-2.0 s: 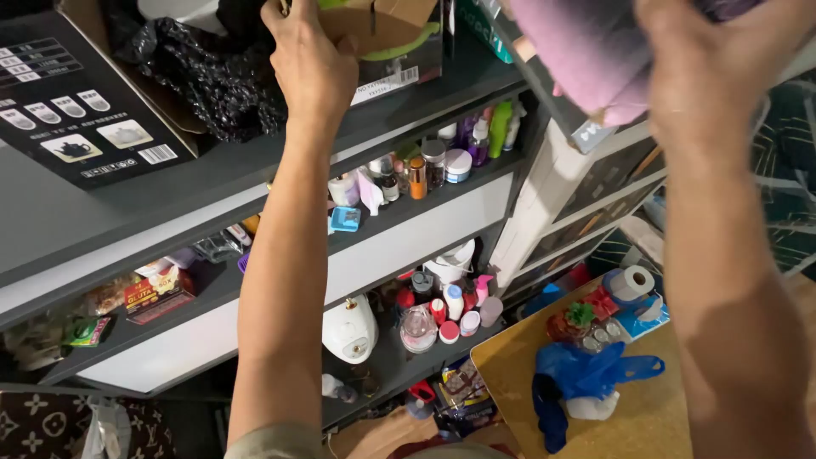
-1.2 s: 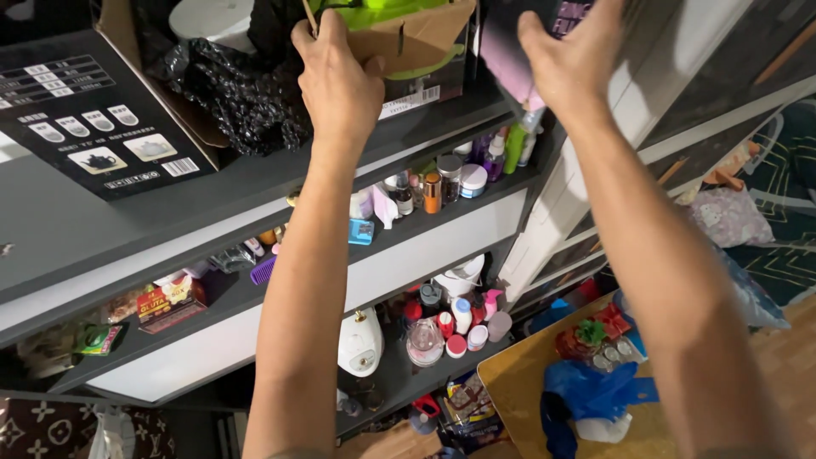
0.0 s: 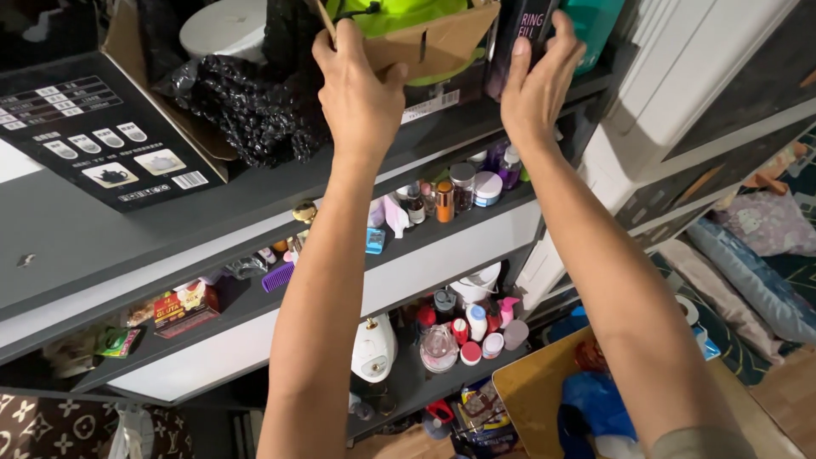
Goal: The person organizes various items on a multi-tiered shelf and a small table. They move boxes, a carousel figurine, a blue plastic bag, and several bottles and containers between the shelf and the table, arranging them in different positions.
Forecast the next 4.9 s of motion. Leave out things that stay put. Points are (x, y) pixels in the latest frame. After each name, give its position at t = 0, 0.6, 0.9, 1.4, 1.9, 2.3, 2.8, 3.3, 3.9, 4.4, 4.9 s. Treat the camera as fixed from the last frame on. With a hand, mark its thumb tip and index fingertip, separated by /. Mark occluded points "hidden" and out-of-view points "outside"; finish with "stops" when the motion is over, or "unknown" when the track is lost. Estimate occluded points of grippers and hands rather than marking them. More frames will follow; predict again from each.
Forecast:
black and pink ring fill light box: (523, 38) (521, 57) (521, 57) (521, 57) (521, 57) (521, 57) (521, 57) (521, 57) (521, 57) (521, 57) hidden
open cardboard box with green appliance: (418, 54) (428, 61) (433, 64) (435, 75) (435, 75) (435, 75) (435, 75) (435, 75) (435, 75) (435, 75) hidden
teal box: (592, 31) (572, 38) (570, 43) (574, 43) (571, 48) (571, 48) (571, 48) (571, 48) (571, 48) (571, 48) hidden
black plastic bag with white item: (245, 92) (245, 92) (245, 92) (245, 92) (266, 84) (279, 90) (293, 101) (293, 101) (293, 101) (293, 101) hidden
black teapot box: (105, 117) (105, 117) (105, 117) (105, 117) (105, 117) (105, 117) (142, 132) (139, 140) (135, 148) (135, 148) hidden
left hand: (400, 68)/(355, 34) (400, 67)/(351, 13) (407, 73)/(360, 25) (353, 83)/(278, 41) (336, 112)/(188, 86) (289, 130)/(184, 85) (87, 141)/(75, 140) (68, 151)/(71, 164) (123, 188)/(9, 208) (456, 245)/(445, 248) (496, 342)/(490, 316)
right hand: (520, 42)/(559, 13) (539, 63)/(571, 34) (541, 73)/(573, 36) (556, 68)/(597, 32) (346, 127)/(334, 98) (337, 109)/(331, 80) (208, 163)/(214, 110) (203, 182)/(202, 135) (270, 196)/(257, 170) (485, 225)/(482, 212) (507, 329)/(501, 308)

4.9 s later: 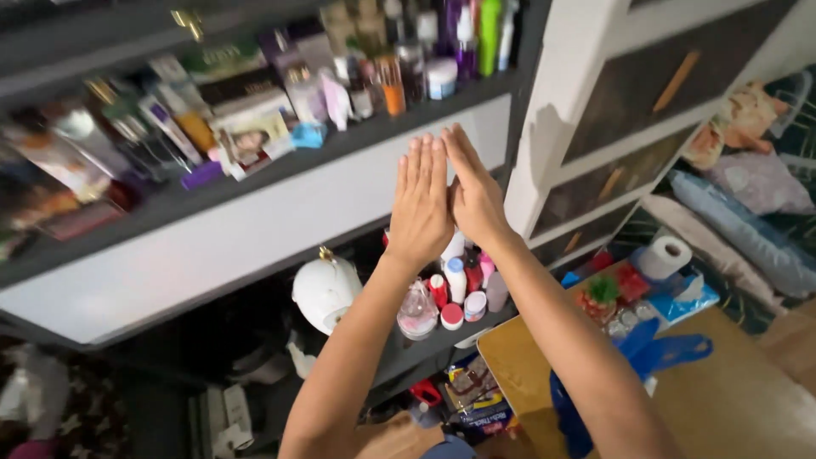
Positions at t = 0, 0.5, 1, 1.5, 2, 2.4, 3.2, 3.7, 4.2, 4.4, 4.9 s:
blue carousel figurine: hidden outside outside outside outside outside outside outside outside outside (328, 420)
black razor: hidden hidden hidden outside outside outside outside outside outside (467, 444) (378, 401)
left hand: (446, 188)/(433, 140) (458, 362)/(456, 327) (537, 446)/(555, 415) (585, 437)/(592, 426) outside outside outside outside outside/(498, 424) outside/(413, 418) (353, 430)/(287, 392)
right hand: (462, 177)/(448, 130) (465, 344)/(466, 320) (546, 445)/(545, 428) outside/(666, 453) outside outside outside outside (520, 431)/(511, 426) (452, 417)/(441, 410) (362, 377)/(354, 375)

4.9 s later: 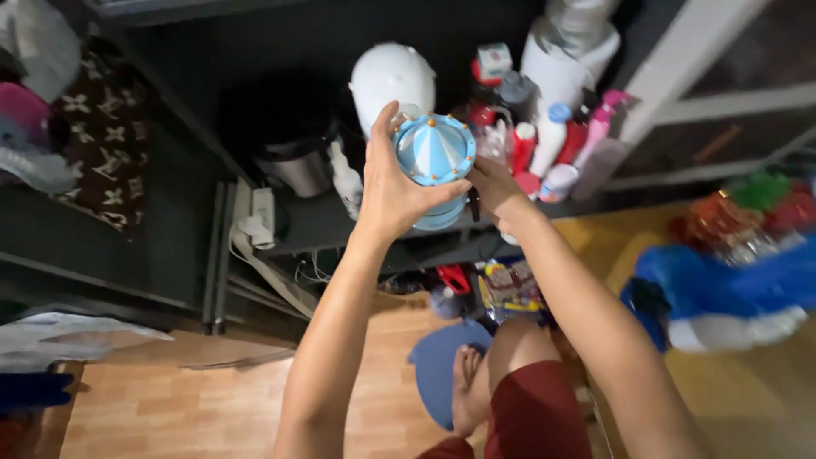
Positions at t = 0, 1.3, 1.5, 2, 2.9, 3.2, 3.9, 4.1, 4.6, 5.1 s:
blue carousel figurine: (435, 163) hidden hidden hidden outside outside stops
black razor: (474, 204) hidden hidden hidden hidden hidden hidden outside outside outside

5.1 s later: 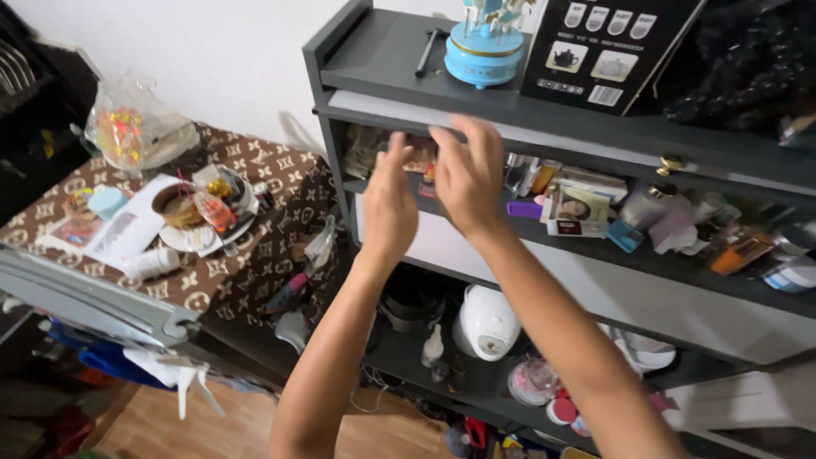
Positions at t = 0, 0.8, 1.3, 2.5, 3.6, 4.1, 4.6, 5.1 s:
left hand: (404, 170)/(405, 137) (648, 349)/(647, 311) (574, 436)/(579, 400) outside outside outside outside outside
right hand: (450, 150)/(438, 125) (667, 339)/(678, 311) (578, 420)/(596, 405) outside outside outside outside outside

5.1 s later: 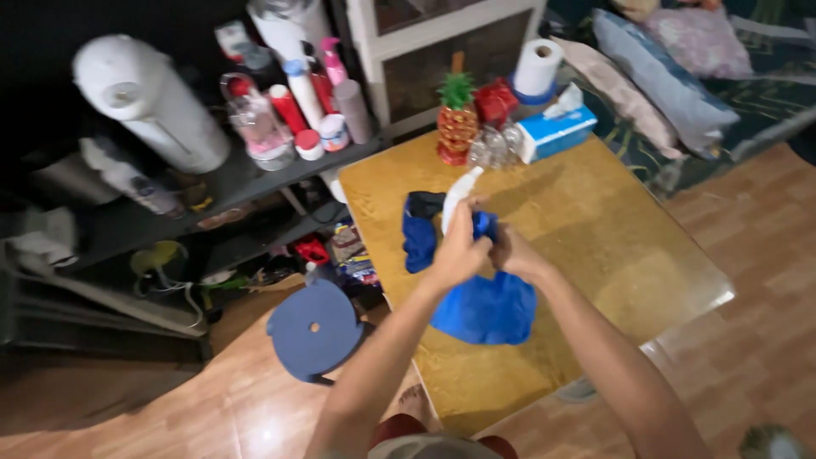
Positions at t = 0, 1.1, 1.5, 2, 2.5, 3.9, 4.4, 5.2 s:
blue plastic bag: (485, 303) (471, 289) (458, 288) (457, 288) (468, 290) (464, 298) (459, 295) (446, 295)
left hand: (483, 235)/(476, 196) (474, 229)/(476, 241) (457, 240)/(467, 238) (459, 242)/(473, 233) (436, 238)/(436, 233) (476, 255)/(473, 239) (468, 251)/(479, 241) (421, 253)/(423, 252)
right hand: (483, 246)/(473, 235) (482, 225)/(475, 228) (468, 246)/(469, 241) (474, 251)/(469, 236) (525, 252)/(516, 265) (484, 257)/(485, 259) (480, 256)/(476, 243) (450, 285)/(448, 261)

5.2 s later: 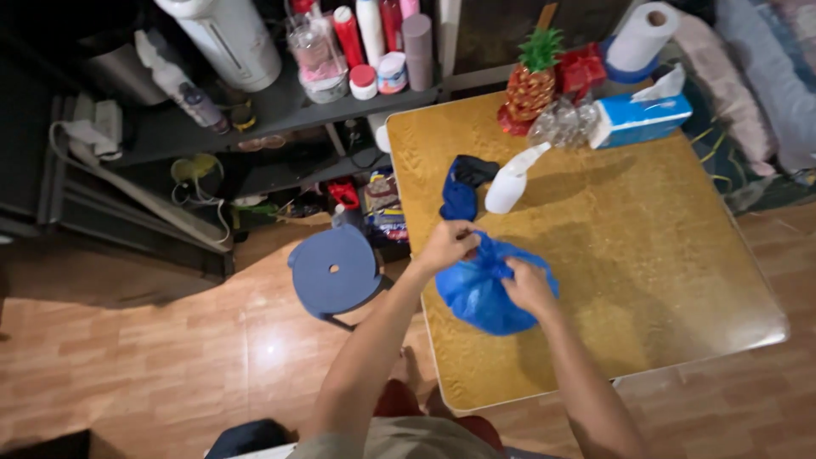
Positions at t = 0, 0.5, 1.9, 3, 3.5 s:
blue plastic bag: (495, 288) (360, 249) outside hidden hidden
left hand: (478, 239)/(480, 237) (367, 234)/(362, 212) outside unknown
right hand: (499, 277)/(503, 252) (356, 224)/(355, 212) (95, 65)/outside unknown

